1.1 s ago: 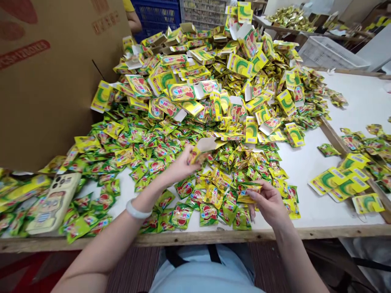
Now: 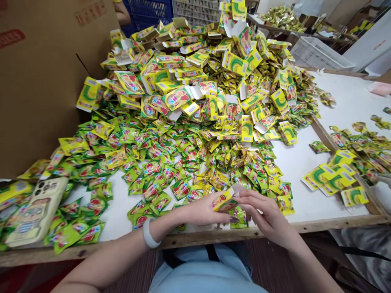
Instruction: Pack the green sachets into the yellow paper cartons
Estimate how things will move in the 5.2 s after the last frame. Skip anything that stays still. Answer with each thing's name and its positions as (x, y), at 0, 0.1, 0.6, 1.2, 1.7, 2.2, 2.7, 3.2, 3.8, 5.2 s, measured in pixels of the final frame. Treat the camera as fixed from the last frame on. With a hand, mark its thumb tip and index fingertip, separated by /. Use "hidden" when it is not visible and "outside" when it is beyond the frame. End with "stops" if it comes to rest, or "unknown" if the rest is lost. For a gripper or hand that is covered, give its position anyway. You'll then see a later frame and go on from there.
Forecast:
yellow paper carton: (226, 200) (229, 204) (319, 153) (307, 151) stops
yellow paper carton: (225, 135) (225, 135) (225, 135) (225, 135) (225, 135) (225, 135) (221, 141) (208, 165) (216, 184) (358, 198)
stack of green sachets: hidden hidden hidden (240, 176) (223, 167) (251, 162) (243, 158) (259, 169) (232, 175) hidden
right hand: (239, 206)/(230, 207) (244, 211)/(237, 210) (254, 164)/(257, 155) (246, 172)/(249, 171) (231, 169)/(234, 174) (247, 167)/(243, 164) (245, 169)/(242, 165) (248, 177)/(248, 169) (234, 181)/(227, 178) (253, 181)/(254, 172)

